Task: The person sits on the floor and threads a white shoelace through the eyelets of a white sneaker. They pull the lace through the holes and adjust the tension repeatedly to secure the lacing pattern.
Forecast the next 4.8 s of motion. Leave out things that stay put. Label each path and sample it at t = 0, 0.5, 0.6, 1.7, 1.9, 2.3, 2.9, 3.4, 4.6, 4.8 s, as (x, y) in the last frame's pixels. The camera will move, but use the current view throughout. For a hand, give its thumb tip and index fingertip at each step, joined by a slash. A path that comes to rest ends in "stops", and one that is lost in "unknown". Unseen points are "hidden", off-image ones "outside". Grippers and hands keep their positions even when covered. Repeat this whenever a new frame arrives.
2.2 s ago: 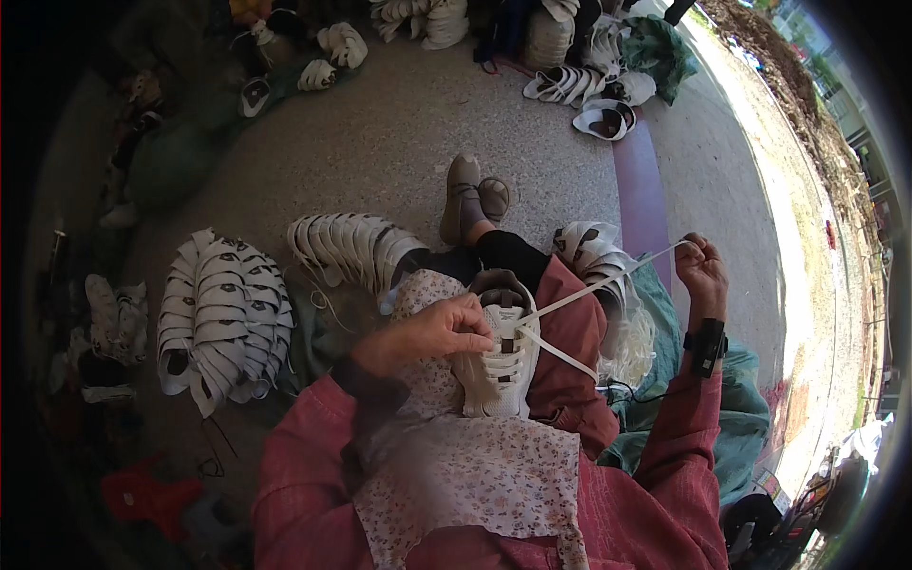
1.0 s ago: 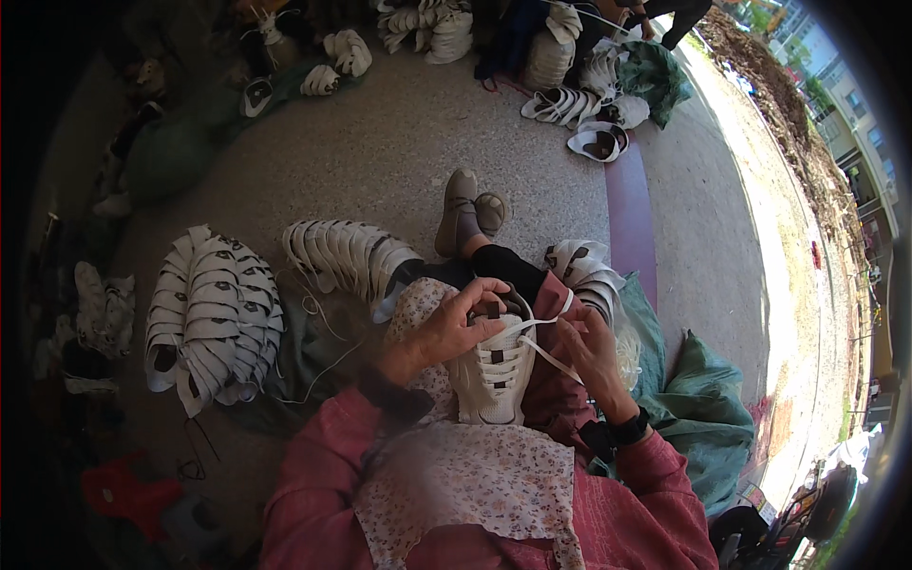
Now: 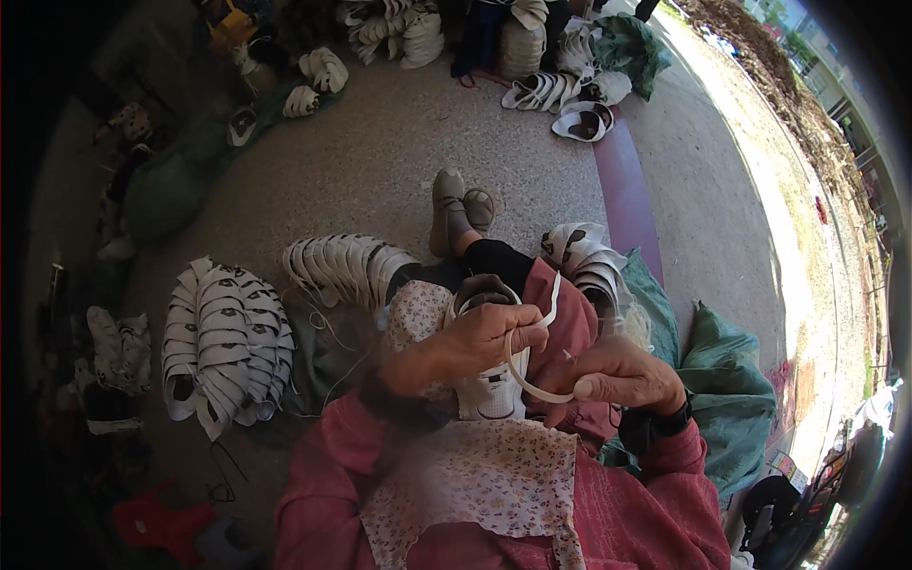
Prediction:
white laced sneaker: (490, 379) (491, 392) (492, 398) (496, 359) (494, 360) (496, 357) (489, 351) (493, 358) (487, 352) (487, 352)
white flat shoelace: (513, 363) (471, 341) (456, 341) (535, 340) (534, 343) (522, 340) (491, 344) (498, 349) (483, 330) (487, 339)
left hand: (547, 338)/(536, 347) (559, 306)/(568, 346) (533, 291)/(556, 324) (501, 337)/(502, 328) (502, 340)/(500, 331) (508, 341)/(491, 344) (388, 333)/(381, 325) (505, 331)/(506, 323) (390, 284)/(386, 266) (460, 338)/(461, 310)
right hand: (571, 383)/(542, 386) (495, 372)/(492, 363) (481, 390)/(478, 381) (719, 308)/(703, 301) (732, 313)/(720, 304) (648, 275)/(636, 269) (537, 332)/(532, 328) (524, 329)/(520, 336) (535, 305)/(526, 305) (536, 331)/(530, 326)

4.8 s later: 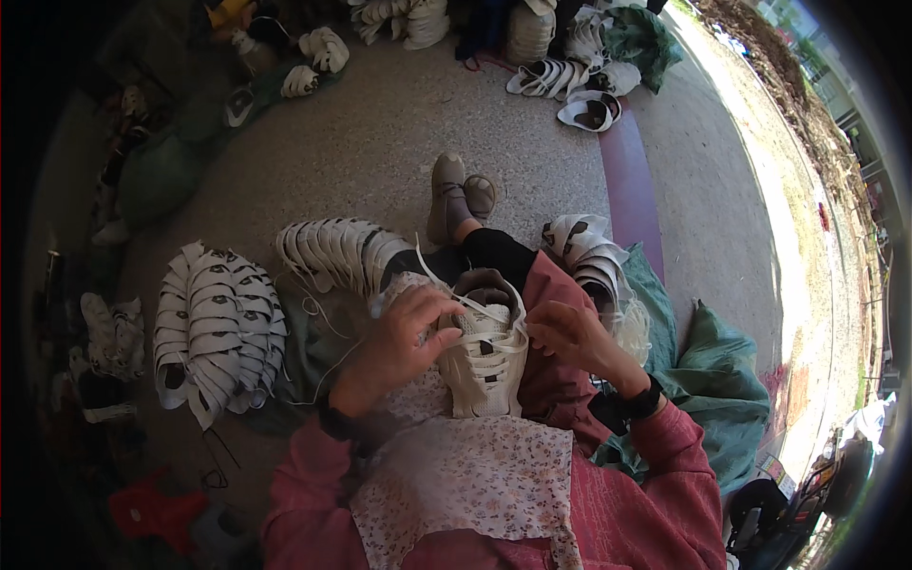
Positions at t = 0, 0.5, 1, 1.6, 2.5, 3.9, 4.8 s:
white flat shoelace: (484, 339) (494, 344) (497, 340) (498, 352) (501, 343) stops
left hand: (456, 336)/(458, 308) (484, 337)/(474, 326) (478, 348)/(475, 333) (507, 330)/(510, 319) (504, 313)/(498, 310) (502, 327)/(507, 307) (504, 331)/(504, 318)
right hand: (536, 332)/(530, 324) (538, 339)/(547, 342) (569, 302)/(565, 312) (538, 339)/(532, 329) (528, 310)/(526, 320) (532, 336)/(528, 334) (553, 324)/(546, 308)

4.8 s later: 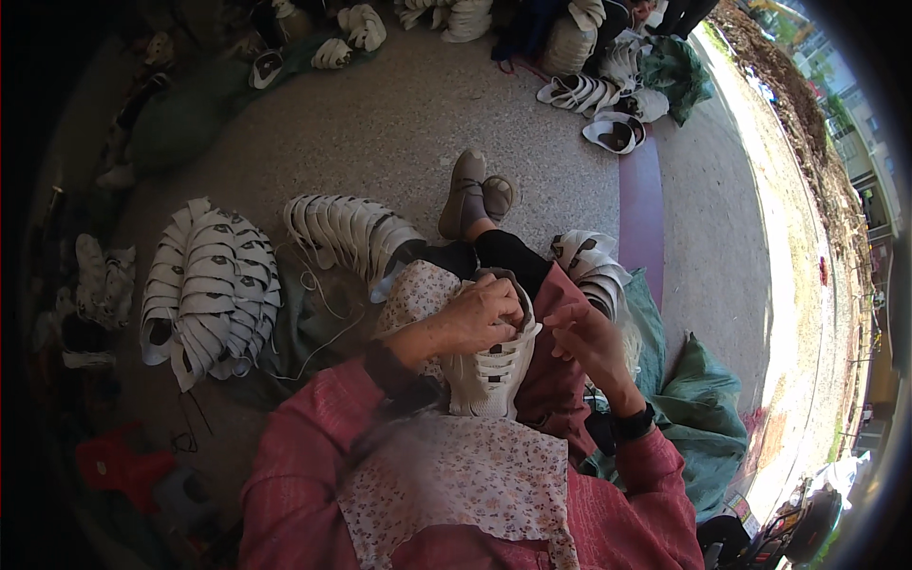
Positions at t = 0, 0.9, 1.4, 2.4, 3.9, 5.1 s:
white flat shoelace: (507, 346) (509, 345) (500, 338) (494, 338) (481, 326) (442, 330)
left hand: (511, 335)/(513, 322) (516, 327)/(517, 320) (516, 303)/(516, 299) (469, 359)/(471, 330) (387, 308)/(377, 303) (219, 279)/(228, 245)
right hand: (560, 334)/(555, 318) (544, 338)/(546, 329) (535, 338)/(534, 332) (517, 362)/(529, 328) (535, 338)/(528, 315) (508, 339)/(505, 333)

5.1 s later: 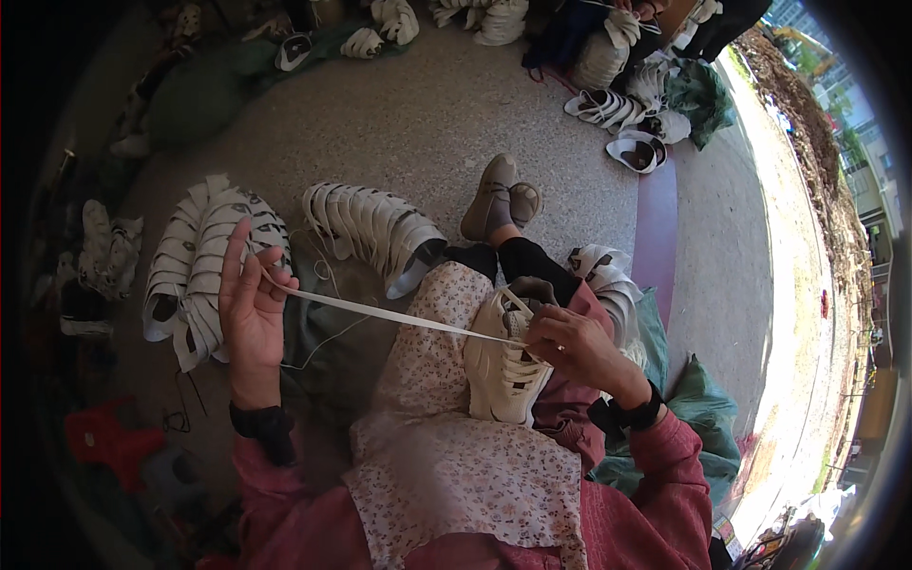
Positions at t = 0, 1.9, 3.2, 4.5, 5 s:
white laced sneaker: (506, 359) (509, 363) (521, 353) (476, 275) (474, 324)
white flat shoelace: (477, 335) (515, 352) (524, 335) (436, 264) (438, 327)
left hand: (245, 263)/(256, 227) (495, 334)/(487, 329) (491, 366)/(485, 355) (419, 248)/(422, 225) (418, 323)/(429, 298)
right hand: (534, 348)/(533, 342) (512, 336)/(508, 325) (559, 356)/(565, 351) (563, 300)/(555, 290) (534, 324)/(541, 322)

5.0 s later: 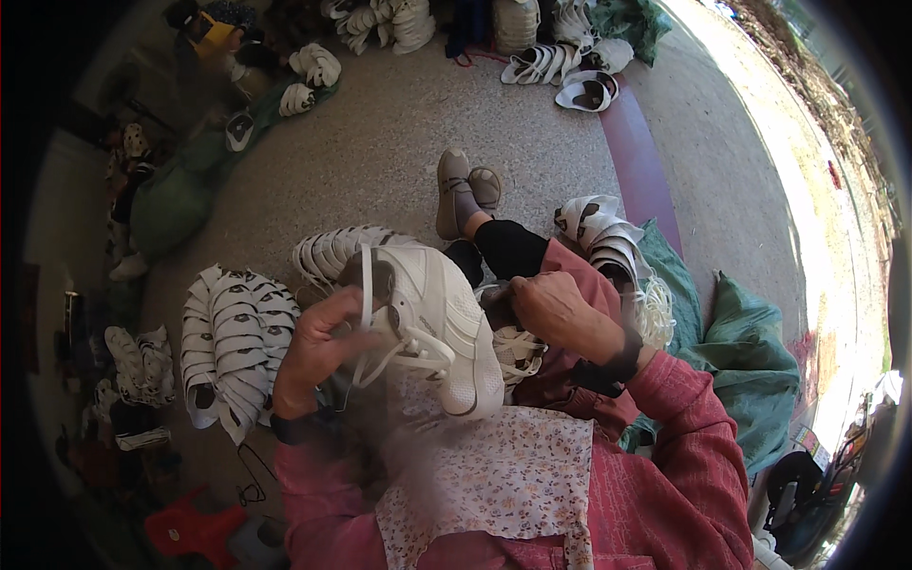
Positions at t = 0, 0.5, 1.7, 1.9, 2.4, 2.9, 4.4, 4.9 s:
white laced sneaker: (432, 325) (480, 332) (488, 342) (492, 342) (427, 344) (375, 388) hidden hidden
white flat shoelace: (399, 339) (452, 349) (474, 338) (479, 335) (381, 349) (332, 405) hidden hidden
white unlaced sneaker: (513, 346) (532, 345) hidden hidden (505, 347) (489, 361) (510, 356) (507, 351)
left hand: (380, 340)/(381, 316) (434, 334)/(459, 314) (493, 310)/(484, 301) (494, 302)/(482, 291) (386, 339)/(401, 316) (327, 376)/(333, 350) (507, 330)/(481, 269) (514, 314)/(495, 267)
right hand: (516, 302)/(524, 297) (507, 280)/(511, 270) (516, 258)/(493, 271) (502, 263)/(482, 269) (507, 306)/(493, 294) (498, 339)/(485, 301) (519, 279)/(519, 248) (524, 294)/(520, 265)

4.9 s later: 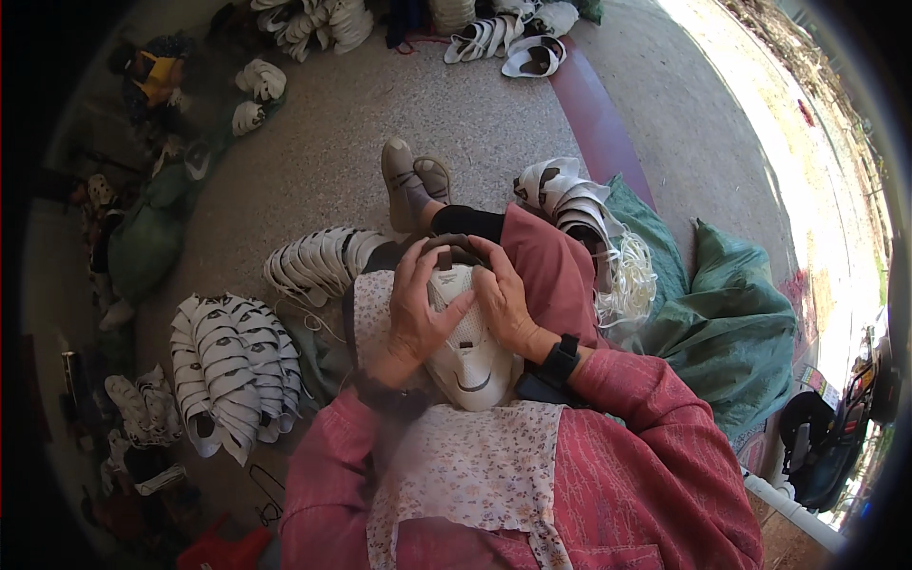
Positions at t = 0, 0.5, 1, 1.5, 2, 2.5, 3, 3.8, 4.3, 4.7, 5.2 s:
white unlaced sneaker: (467, 331) (458, 322) (451, 330) (452, 326) (486, 309) (482, 307) (482, 306) (486, 304) (333, 341) stops
loose white shoelace: hidden hidden hidden hidden hidden hidden (638, 277) (632, 224) (491, 277) (445, 306) (453, 333)
left hand: (470, 292)/(443, 247) (408, 271)/(407, 253) (327, 281)/(317, 282) (353, 302)/(337, 273) (481, 307)/(481, 254) (472, 302)/(465, 264) (473, 301)/(462, 263) (479, 298)/(472, 257) (497, 350)/(519, 327) (284, 368)/(311, 392) (256, 406)/(258, 410)
right hand: (480, 270)/(473, 241) (486, 259)/(475, 235) (441, 312)/(439, 254) (440, 301)/(446, 254) (664, 255)/(660, 250) (622, 274)/(623, 253) (644, 279)/(647, 268) (641, 217)/(629, 219) (548, 143)/(505, 123) (658, 193)/(646, 178) (711, 239)/(707, 234)

